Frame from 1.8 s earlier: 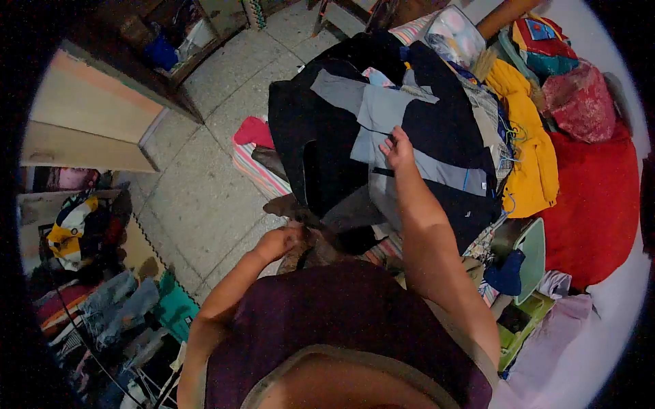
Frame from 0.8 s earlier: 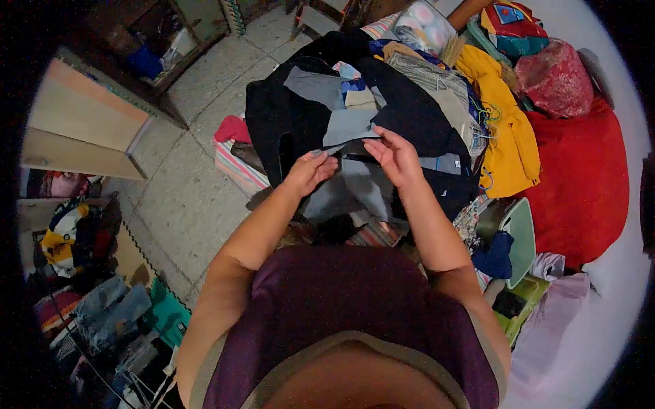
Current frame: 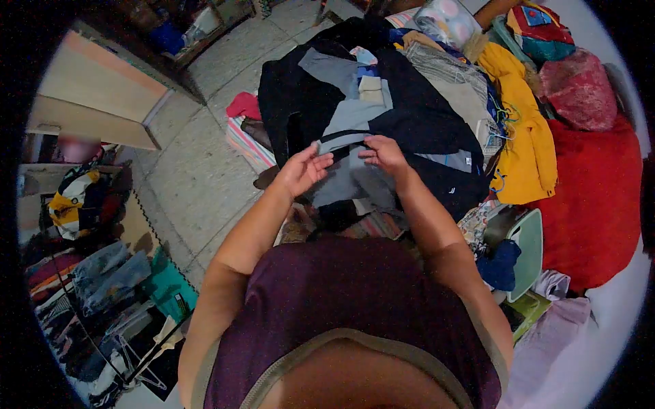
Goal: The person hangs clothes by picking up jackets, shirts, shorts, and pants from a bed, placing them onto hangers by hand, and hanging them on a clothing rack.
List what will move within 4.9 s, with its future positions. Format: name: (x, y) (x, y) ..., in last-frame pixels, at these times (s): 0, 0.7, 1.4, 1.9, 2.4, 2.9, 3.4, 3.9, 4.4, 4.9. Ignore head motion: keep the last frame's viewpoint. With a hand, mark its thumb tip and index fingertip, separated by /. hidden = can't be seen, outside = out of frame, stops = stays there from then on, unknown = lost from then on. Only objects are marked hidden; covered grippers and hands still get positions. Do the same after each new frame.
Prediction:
black and gray jacket: (407, 148) (403, 151) (401, 154) (403, 146) (401, 148) (398, 155) (397, 155) (400, 160) (409, 165) (413, 166)
left hand: (312, 143)/(323, 150) (312, 148)/(327, 156) (323, 164)/(325, 163) (312, 143)/(313, 143) (313, 144)/(313, 146) (321, 154)/(321, 155) (315, 162)/(313, 163) (330, 166)/(328, 167) (345, 169)/(345, 167) (354, 172)/(355, 171)
right hand: (368, 141)/(364, 140) (342, 138)/(336, 152) (342, 141)/(336, 151) (363, 144)/(364, 147) (352, 153)/(355, 156) (356, 166)/(356, 167) (351, 173)/(348, 159) (351, 186)/(354, 182) (358, 187)/(357, 185) (359, 192)/(364, 191)

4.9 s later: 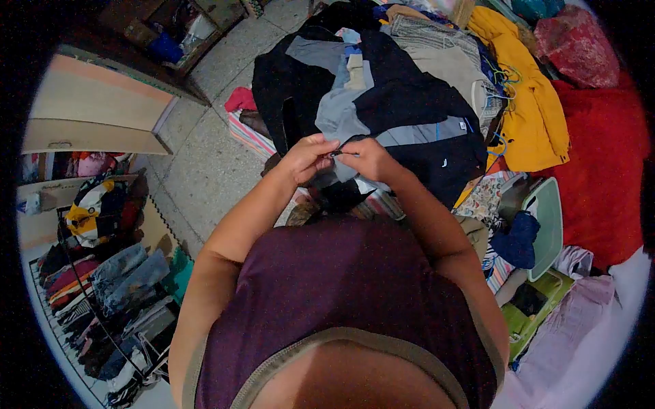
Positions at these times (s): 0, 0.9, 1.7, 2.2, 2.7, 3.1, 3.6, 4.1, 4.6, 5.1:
left hand: (335, 142)/(337, 141) (336, 143)/(338, 144) (338, 147)/(334, 150) (331, 151)/(327, 155) (329, 154)/(329, 154) (331, 154)/(331, 154) (334, 145)/(331, 152) (326, 146)/(322, 154) (284, 141)/(281, 153) (284, 138)/(280, 152)
right hand: (341, 160)/(348, 160) (342, 161)/(346, 158) (344, 153)/(347, 154) (329, 164)/(337, 152) (338, 160)/(338, 155) (339, 150)/(342, 151) (338, 142)/(340, 144) (328, 147)/(330, 154) (440, 122)/(444, 125) (465, 124)/(470, 129)

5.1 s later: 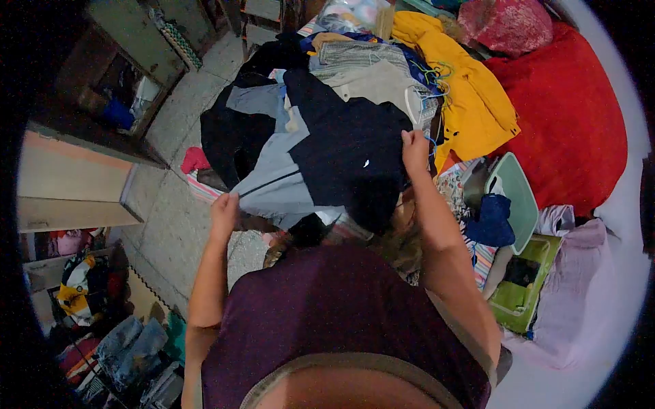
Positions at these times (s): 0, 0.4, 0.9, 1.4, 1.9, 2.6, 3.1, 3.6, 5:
black and gray jacket: (325, 162) (325, 169) (314, 169) (307, 185) (317, 205) (315, 216) (309, 219) (276, 225) (115, 349)
blue plastic hanger: (430, 148) (405, 153) (370, 141) (346, 173) (348, 185) (339, 212) (338, 224) (322, 243) hidden
thin wire hanger: hidden hidden hidden hidden (384, 171) (354, 147) (364, 106) (365, 112) hidden
left hand: (237, 194)/(237, 206) (246, 205)/(246, 215) (249, 205)/(249, 202) (287, 169)/(290, 139) (289, 192)/(297, 182) (292, 210)/(297, 202) (287, 221)/(296, 210) (262, 243)/(273, 231) (110, 373)/(109, 373)
right hand: (404, 133)/(410, 136) (393, 178)/(403, 179) (378, 170)/(384, 174) (364, 192)/(372, 193) (403, 153)/(385, 159) (342, 140)/(328, 153) (362, 108)/(347, 113) (296, 223)/(277, 216) (104, 293)/(106, 283)

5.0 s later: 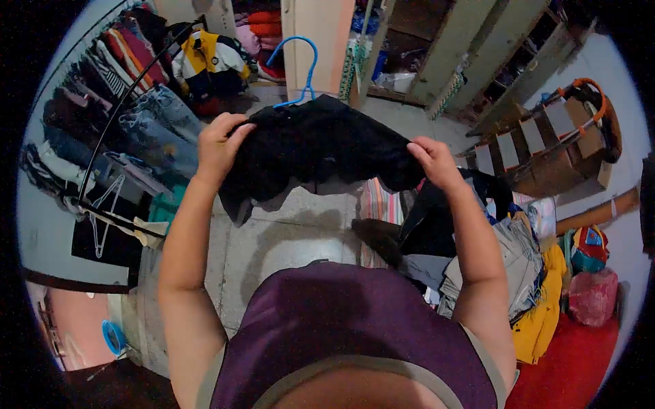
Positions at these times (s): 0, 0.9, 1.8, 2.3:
black and gray jacket: (317, 148) (226, 112) (274, 70) (224, 67)
blue plastic hanger: (305, 90) (249, 25) (278, 28) (216, 32)
left hand: (250, 126)/(246, 121) (163, 98)/(149, 83) (240, 200)/(238, 201) (199, 206)/(199, 206)
right hand: (410, 149)/(412, 149) (315, 71)/(315, 68) (315, 51)/(316, 53) (238, 44)/(243, 45)

